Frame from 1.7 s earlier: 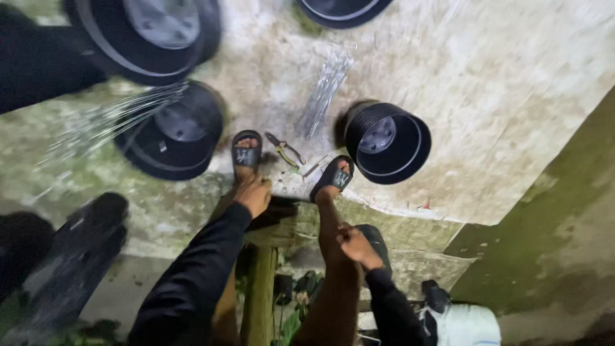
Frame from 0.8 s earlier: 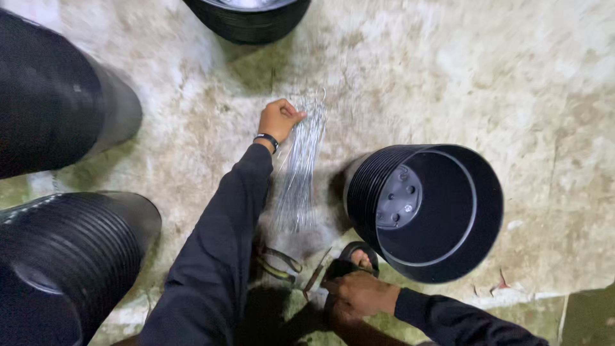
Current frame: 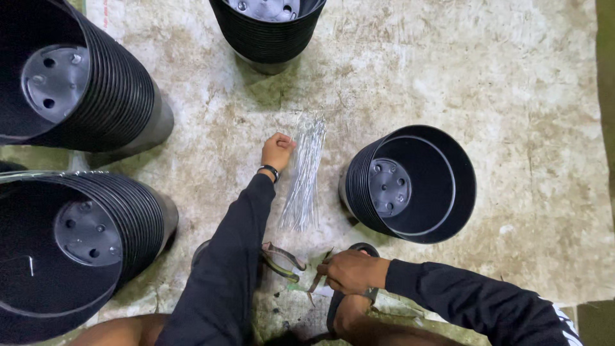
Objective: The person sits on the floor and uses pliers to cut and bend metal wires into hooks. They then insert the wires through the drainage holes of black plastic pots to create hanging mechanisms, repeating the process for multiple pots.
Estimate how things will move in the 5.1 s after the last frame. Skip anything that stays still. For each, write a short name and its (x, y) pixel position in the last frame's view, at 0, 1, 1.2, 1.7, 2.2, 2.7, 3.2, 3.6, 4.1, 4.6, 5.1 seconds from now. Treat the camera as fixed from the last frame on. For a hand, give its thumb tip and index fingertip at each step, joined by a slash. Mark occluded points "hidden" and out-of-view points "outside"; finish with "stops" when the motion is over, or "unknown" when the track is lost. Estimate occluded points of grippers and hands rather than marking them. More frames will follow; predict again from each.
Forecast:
three-strand wire hanger with hook: hidden (355, 115) (360, 112) (346, 134) (281, 82) (261, 72) (254, 88) (251, 78) (258, 108) (261, 115) (271, 140)
left hand: (297, 141)/(292, 140) (323, 114)/(320, 115) (325, 123)/(321, 123) (312, 123)/(308, 107) (316, 141)/(320, 143) (305, 124)/(307, 134) (287, 105)/(286, 117) (287, 98)/(290, 109) (254, 90)/(261, 103) (229, 78)/(239, 90) (185, 51)/(193, 66)
right hand: (333, 284)/(324, 275) (397, 114)/(406, 95) (414, 105)/(417, 98) (393, 143)/(386, 161) (322, 194)/(320, 187) (316, 181)/(312, 161) (303, 182)/(311, 179) (334, 171)/(340, 187) (356, 193)/(368, 210) (359, 217)/(368, 224) (364, 239)/(374, 245)

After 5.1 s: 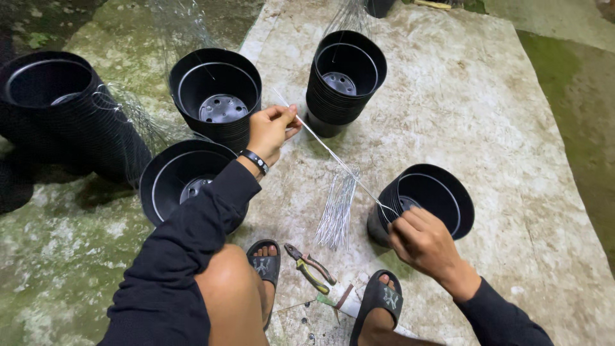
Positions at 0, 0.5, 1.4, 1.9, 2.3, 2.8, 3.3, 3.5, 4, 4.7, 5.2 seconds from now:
pliers with yellow and red handles: (307, 265) (307, 265) (307, 265) (307, 265) (303, 270) (313, 273) (319, 259) (325, 247) (324, 251) (305, 270) (317, 257)
three-strand wire hanger with hook: (336, 158) (334, 161) (336, 118) (352, 178) (339, 179) (335, 186) (319, 227) (314, 224) (315, 232) (303, 226) (305, 230)
left hand: (294, 107)/(294, 116) (283, 99)/(284, 106) (333, 79)/(333, 79) (357, 110)/(358, 111) (351, 157)/(350, 157) (348, 169)/(347, 170) (326, 215)/(324, 215) (319, 217)/(318, 217) (318, 227)/(316, 227) (308, 220)/(306, 219) (308, 228)/(306, 228)
right hand: (393, 229)/(400, 232) (390, 234)/(400, 239) (358, 254)/(357, 236) (357, 299)/(355, 256) (304, 290)/(309, 262) (307, 278)/(311, 284) (311, 261)/(306, 261) (322, 255)/(325, 238) (328, 262)/(330, 246) (305, 262)/(303, 279) (308, 260)/(303, 258)

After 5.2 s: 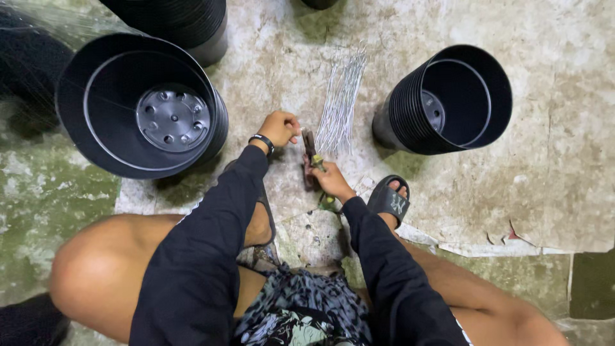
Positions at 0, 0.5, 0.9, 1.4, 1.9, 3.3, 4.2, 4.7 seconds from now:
three-strand wire hanger with hook: (299, 133) (299, 145) (297, 147) (296, 146) (296, 148) (294, 157) stops
left hand: (301, 130)/(300, 130) (300, 144)/(301, 147) (299, 146)/(298, 148) (297, 146)/(298, 148) (299, 148)/(299, 150) (297, 157)/(297, 158) stops

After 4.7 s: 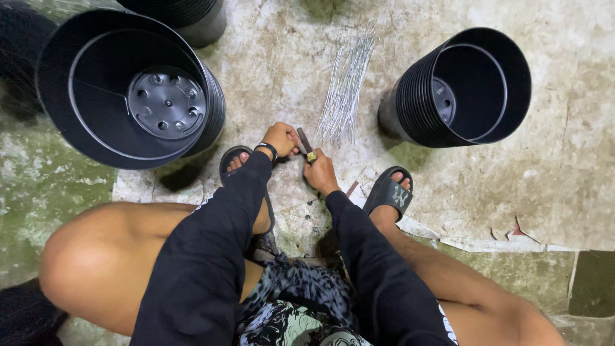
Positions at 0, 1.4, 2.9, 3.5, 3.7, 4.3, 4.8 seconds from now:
pliers with yellow and red handles: (309, 154) (318, 172) stops
three-strand wire hanger with hook: (298, 143) (323, 136) (335, 130) (336, 130) (336, 130) (335, 129) (331, 131)
left hand: (301, 140)/(301, 142) (325, 134)/(323, 135) (335, 126)/(335, 129) (335, 127)/(334, 130) (334, 126)/(332, 127) (332, 130)/(332, 130) (331, 130)/(329, 129)
right hand: (301, 155)/(307, 150) (321, 125)/(316, 125) (343, 120)/(345, 122) (344, 121)/(347, 122) (343, 119)/(346, 123) (337, 131)/(337, 121) (333, 135)/(334, 130)

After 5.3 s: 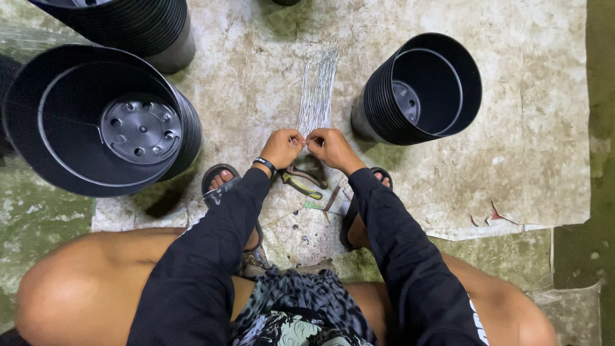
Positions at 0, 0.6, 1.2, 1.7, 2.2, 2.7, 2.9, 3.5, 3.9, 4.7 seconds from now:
three-strand wire hanger with hook: (306, 142) (302, 146) (307, 147) (324, 140) (307, 104) (335, 119) (341, 118) (340, 114) (343, 108) (343, 122)
left hand: (305, 141)/(302, 141) (300, 141)/(298, 142) (304, 149)/(303, 149) (297, 118)/(297, 120) (290, 91)/(292, 94) (321, 91)/(324, 80) (329, 80)/(326, 26) (336, 102)/(332, 102) (328, 106)/(324, 105) (341, 116)/(338, 115)
right hand: (309, 144)/(309, 140) (304, 142)/(306, 142) (312, 142)/(317, 144) (343, 146)/(347, 146) (316, 114)/(306, 107) (332, 109)/(328, 111) (343, 110)/(338, 109) (347, 113)/(342, 111) (353, 114)/(349, 113) (346, 121)/(344, 125)

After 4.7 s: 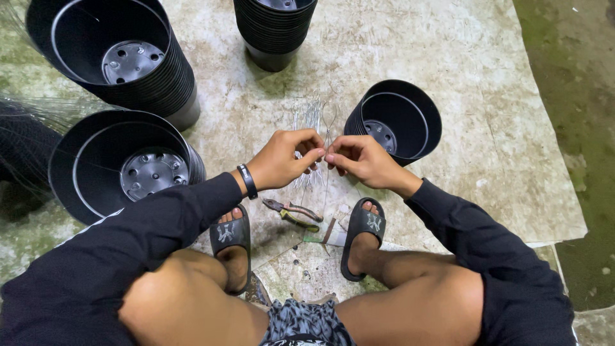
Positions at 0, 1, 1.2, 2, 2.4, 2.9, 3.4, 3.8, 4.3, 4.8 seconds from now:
three-strand wire hanger with hook: (326, 159) (286, 148) (275, 140) (268, 132) (259, 122) (259, 141) (276, 139) (326, 158) (379, 134) (394, 133)
left hand: (323, 153)/(320, 153) (270, 104)/(272, 110) (253, 100)/(256, 107) (240, 98)/(244, 103) (242, 97)/(246, 103) (246, 98)/(247, 104) (265, 106)/(268, 107) (323, 157)/(329, 137) (293, 163)/(299, 161) (292, 179)/(298, 175)
right hand: (329, 158)/(327, 162) (346, 178)/(337, 181) (357, 177)/(345, 170) (356, 178)/(348, 180) (352, 190)/(343, 179) (343, 198)/(357, 198) (339, 190)/(342, 174) (330, 155)/(329, 154) (404, 110)/(400, 116) (423, 106)/(418, 115)

